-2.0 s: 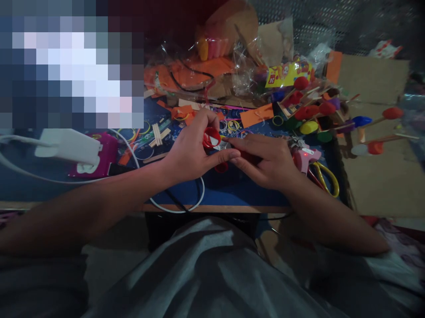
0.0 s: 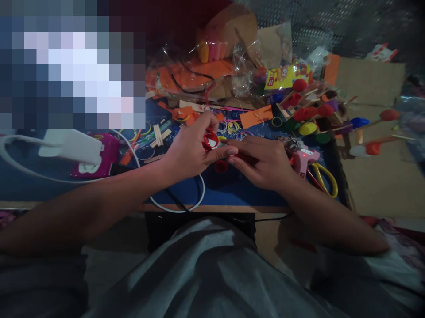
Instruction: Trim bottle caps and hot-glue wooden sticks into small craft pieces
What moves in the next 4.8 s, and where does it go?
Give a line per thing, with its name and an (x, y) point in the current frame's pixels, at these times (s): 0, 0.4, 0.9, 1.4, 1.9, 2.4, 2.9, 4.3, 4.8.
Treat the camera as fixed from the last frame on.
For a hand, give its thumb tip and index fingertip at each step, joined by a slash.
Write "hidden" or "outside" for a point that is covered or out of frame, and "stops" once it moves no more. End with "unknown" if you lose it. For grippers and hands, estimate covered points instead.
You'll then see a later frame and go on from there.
red bottle cap: (211, 141) (210, 141) (216, 131) (214, 131) (215, 137) (212, 135) (225, 155) (205, 129) (212, 128)
red utility knife: (244, 155) (245, 156) (249, 147) (245, 149) (244, 152) (246, 151) (253, 151) (267, 132) (256, 130)
left hand: (240, 152)/(212, 136) (241, 155)/(211, 139) (236, 146)/(217, 122) (232, 143)/(218, 130) (233, 144)/(219, 137) (237, 147)/(217, 135) (232, 162)/(225, 160) (219, 128)/(219, 128) (217, 135)/(222, 122)
right hand: (228, 161)/(221, 146) (228, 161)/(221, 144) (231, 152)/(226, 134) (229, 155)/(224, 137) (229, 157)/(222, 140) (231, 157)/(224, 144) (229, 163)/(237, 152) (251, 127)/(251, 109) (243, 134)/(237, 114)

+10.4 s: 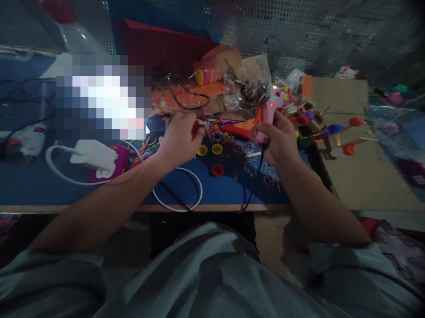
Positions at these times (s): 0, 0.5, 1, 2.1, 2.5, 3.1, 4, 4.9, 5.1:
red bottle cap: (197, 129) (195, 126) (192, 123) (214, 127) stops
pink hot glue gun: (268, 110) (274, 110) (268, 108) (266, 134) (263, 134) stops
left hand: (200, 130)/(203, 122) (202, 123)/(203, 126) (196, 125)/(198, 114) (217, 137)/(211, 117) (215, 142)/(213, 119) (215, 141)/(215, 120) (215, 145)/(213, 116) stops
right hand: (252, 124)/(262, 119) (264, 116)/(269, 114) (263, 132)/(262, 118) (249, 143)/(252, 144) (248, 144)/(250, 144) stops

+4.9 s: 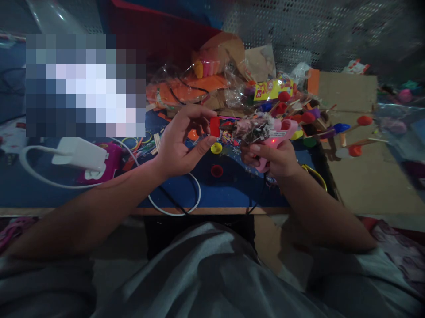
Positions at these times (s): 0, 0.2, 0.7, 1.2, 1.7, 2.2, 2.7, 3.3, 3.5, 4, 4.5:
left hand: (215, 147)/(213, 115) (215, 146)/(213, 114) (215, 146)/(214, 115) (214, 143)/(214, 114) (214, 144)/(213, 113) (213, 142)/(211, 112) (213, 142)/(211, 111) (213, 142)/(209, 110) stops

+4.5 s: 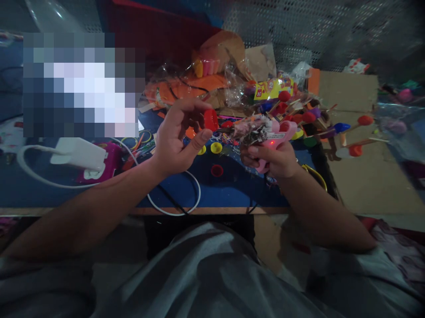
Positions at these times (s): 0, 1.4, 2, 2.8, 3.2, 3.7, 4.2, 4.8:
right hand: (246, 150)/(250, 148) (246, 148)/(251, 144) (248, 146)/(252, 144) (242, 146)/(252, 142) stops

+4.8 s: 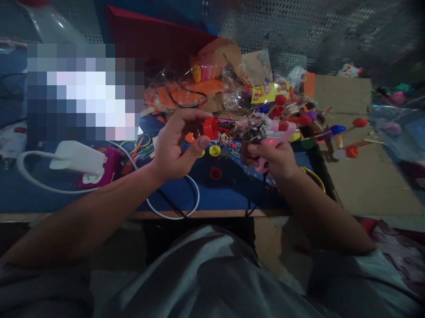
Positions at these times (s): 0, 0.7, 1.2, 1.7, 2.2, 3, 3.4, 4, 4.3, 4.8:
red bottle cap: (211, 129) (212, 130) (213, 132) (213, 132) (214, 133) (215, 134) (211, 127) (201, 112) (195, 107) (200, 112)
pink hot glue gun: (269, 139) (270, 138) (271, 139) (271, 139) (272, 139) (272, 139) (273, 139) (268, 133) (279, 121) (293, 155)
left hand: (209, 152)/(210, 116) (210, 145)/(212, 118) (210, 144)/(213, 120) (211, 148)/(214, 122) (211, 147)/(216, 122) (212, 147)/(217, 124) (209, 139)/(211, 117) (203, 127)/(193, 105) (194, 123)/(187, 100) (203, 125)/(192, 105)
right hand: (242, 148)/(253, 144) (243, 148)/(256, 146) (243, 148)/(253, 147) (248, 148)/(256, 147) (247, 148)/(254, 145) (244, 151)/(255, 145) (252, 149)/(253, 147) (247, 165)/(246, 136) (252, 158)/(254, 124) (282, 170)/(280, 162)

